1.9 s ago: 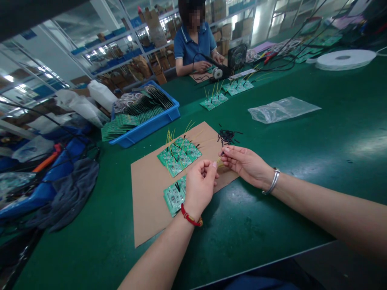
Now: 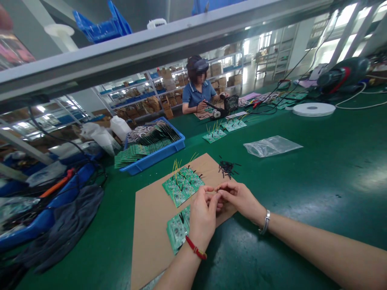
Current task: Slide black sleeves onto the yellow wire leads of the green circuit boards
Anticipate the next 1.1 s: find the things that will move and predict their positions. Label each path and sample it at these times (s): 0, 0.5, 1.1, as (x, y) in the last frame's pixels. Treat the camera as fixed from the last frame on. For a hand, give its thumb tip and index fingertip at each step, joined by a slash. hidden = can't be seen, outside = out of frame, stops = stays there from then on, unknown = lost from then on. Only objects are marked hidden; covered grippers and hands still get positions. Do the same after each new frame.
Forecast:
left hand: (218, 192)/(215, 190) (218, 195)/(223, 198) (208, 202)/(212, 201)

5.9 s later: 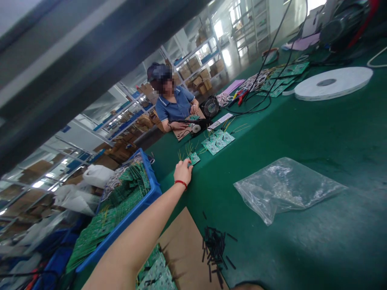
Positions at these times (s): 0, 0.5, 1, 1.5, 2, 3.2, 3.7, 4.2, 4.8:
green circuit board with yellow leads: (192, 160) (184, 152) (181, 151) (181, 151) (181, 151) (181, 151) hidden hidden hidden
green circuit board panel with sleeved yellow leads: (158, 276) (158, 276) (158, 276) (158, 276) outside (157, 190) (183, 155) stops
narrow green circuit board with sleeved yellow leads: (149, 261) (149, 261) (149, 261) (149, 261) (149, 261) (149, 261) (149, 261) (149, 261) (150, 281)
left hand: (192, 166)/(192, 163) (186, 156)/(183, 154) (171, 156)/(169, 150) outside outside (146, 207)/(143, 195) (177, 153)/(177, 154) (171, 154)/(167, 151) outside/(141, 285)

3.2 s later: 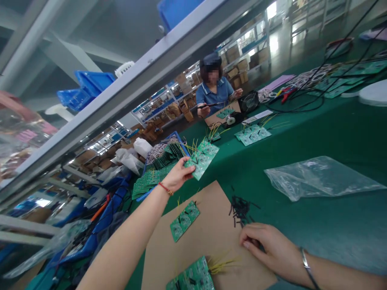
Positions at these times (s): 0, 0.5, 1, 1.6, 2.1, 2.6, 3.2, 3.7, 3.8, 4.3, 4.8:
green circuit board panel with sleeved yellow leads: (202, 159) (215, 142) (214, 141) (214, 141) (214, 141) (214, 141) (214, 141) (214, 141) (214, 141) (214, 141) hidden
narrow green circuit board with sleeved yellow leads: (185, 221) (185, 221) (185, 221) (186, 218) (215, 150) (217, 145) (217, 145) (217, 145) (217, 145) (217, 145) hidden
green circuit board strip with yellow leads: (191, 279) (191, 279) (191, 279) (191, 279) (191, 279) (191, 279) (191, 279) (198, 283) (197, 285) (201, 180) (222, 145)
left hand: (196, 167)/(191, 160) (211, 139)/(210, 140) (208, 139)/(204, 135) (182, 239)/(180, 218) (213, 160)/(208, 151) (213, 155)/(209, 147) outside/(169, 280) outside/(182, 280) outside/(182, 282) (198, 195)/(192, 180) (222, 152)/(214, 145)

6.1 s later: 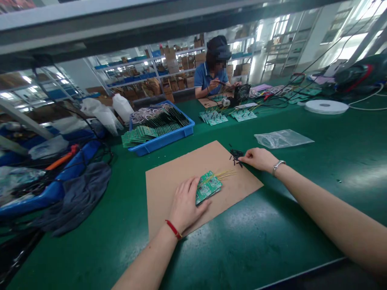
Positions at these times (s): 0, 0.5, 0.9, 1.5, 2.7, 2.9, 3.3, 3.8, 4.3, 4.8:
short black sleeve: hidden hidden hidden (231, 160) (218, 157) (215, 171) (212, 173) (213, 170) (211, 172) (211, 172)
left hand: (208, 201)/(202, 179) (202, 187)/(202, 184) (207, 179)/(206, 181) (205, 178)/(207, 179) (208, 181)/(208, 182) (205, 182)/(204, 185) (204, 181)/(204, 185) (200, 179)/(200, 178) (204, 180)/(204, 187) (204, 181)/(204, 188)
right hand: (240, 159)/(246, 163) (244, 165)/(246, 168) (245, 159)/(246, 160) (234, 162)/(233, 162) (220, 158)/(217, 159) (218, 169)/(214, 169) (216, 173)/(212, 173) (214, 170)/(212, 169) stops

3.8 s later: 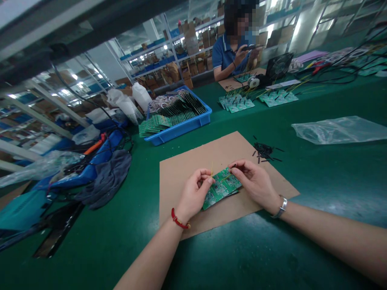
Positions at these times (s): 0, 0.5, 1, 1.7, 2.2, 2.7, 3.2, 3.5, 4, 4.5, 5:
short black sleeve: (230, 169) (227, 172) (226, 172) (226, 175) (227, 175) (223, 181) (222, 182) (217, 183) hidden hidden hidden
left hand: (213, 178)/(213, 176) (217, 180)/(218, 188) (217, 181)/(217, 189) (219, 183)/(220, 187) (219, 183)/(220, 187) (222, 184)/(221, 187) (217, 189)/(218, 194) (222, 189)/(221, 190) (216, 185)/(218, 184) (210, 186)/(212, 186) (215, 204)/(210, 181)
right hand: (232, 169)/(229, 168) (228, 169)/(228, 170) (228, 170)/(228, 171) (228, 171)/(229, 175) (229, 172)/(229, 175) (224, 175)/(225, 178) (223, 178)/(224, 180) (219, 182)/(217, 183) (218, 180)/(209, 177) (217, 171)/(211, 174) (269, 144)/(263, 142)

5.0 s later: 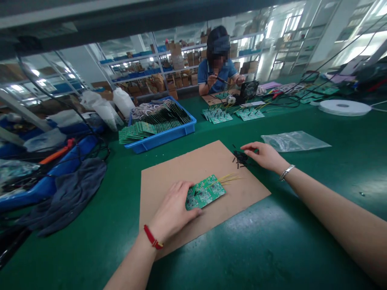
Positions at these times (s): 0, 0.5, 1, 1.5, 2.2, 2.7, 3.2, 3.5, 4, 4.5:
short black sleeve: hidden hidden hidden hidden (228, 162) (224, 167) (223, 167) (222, 170) (224, 168) (221, 172)
left hand: (200, 210)/(195, 188) (193, 192)/(189, 176) (226, 211)/(230, 211) (216, 178)/(215, 183) (217, 176)/(221, 178) (219, 175)/(221, 177) stops
right hand: (245, 152)/(241, 150) (241, 159)/(240, 161) (246, 154)/(243, 155) (248, 153)/(244, 154) (229, 162)/(228, 161) (226, 165)/(227, 165) (226, 166)/(227, 165) (224, 168)/(224, 167) (225, 166)/(225, 168) (223, 170)/(222, 171)

